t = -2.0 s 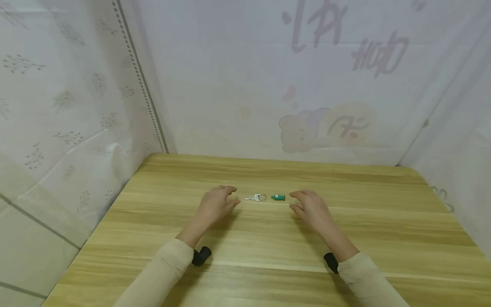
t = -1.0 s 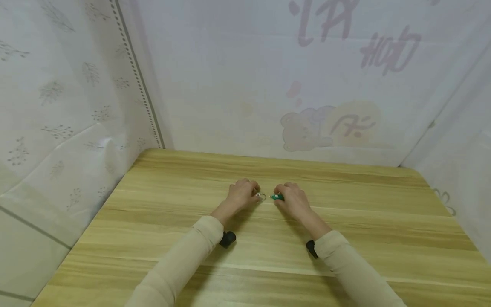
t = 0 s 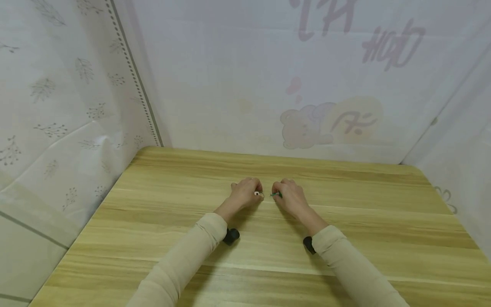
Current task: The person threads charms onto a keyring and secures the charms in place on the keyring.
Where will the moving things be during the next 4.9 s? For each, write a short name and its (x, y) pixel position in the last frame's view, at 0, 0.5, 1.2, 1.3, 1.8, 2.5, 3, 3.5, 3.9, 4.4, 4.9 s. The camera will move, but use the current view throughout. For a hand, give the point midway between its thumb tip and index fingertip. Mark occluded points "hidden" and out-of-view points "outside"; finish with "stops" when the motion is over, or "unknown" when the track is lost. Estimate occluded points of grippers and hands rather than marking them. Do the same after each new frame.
silver key on a keyring: (259, 194) (260, 195) (270, 201) (271, 201) (271, 201) stops
small green charm: (277, 194) (279, 195) (280, 201) (280, 202) (280, 208) (280, 209) (281, 210) hidden hidden hidden hidden
left hand: (255, 197) (255, 196) (263, 198) (263, 199) (263, 198) (263, 197) (263, 198) (263, 194) stops

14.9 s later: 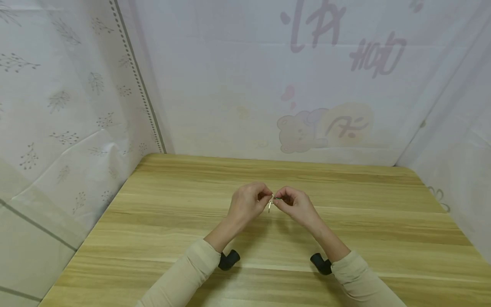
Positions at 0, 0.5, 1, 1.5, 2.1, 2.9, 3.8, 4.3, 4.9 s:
silver key on a keyring: (270, 203) (271, 204) (271, 203) (271, 203) (270, 202) (267, 203) (263, 204) (260, 206) (260, 206)
left hand: (264, 198) (267, 198) (264, 198) (263, 198) (263, 199) (261, 198) (259, 200) (255, 203) (254, 203)

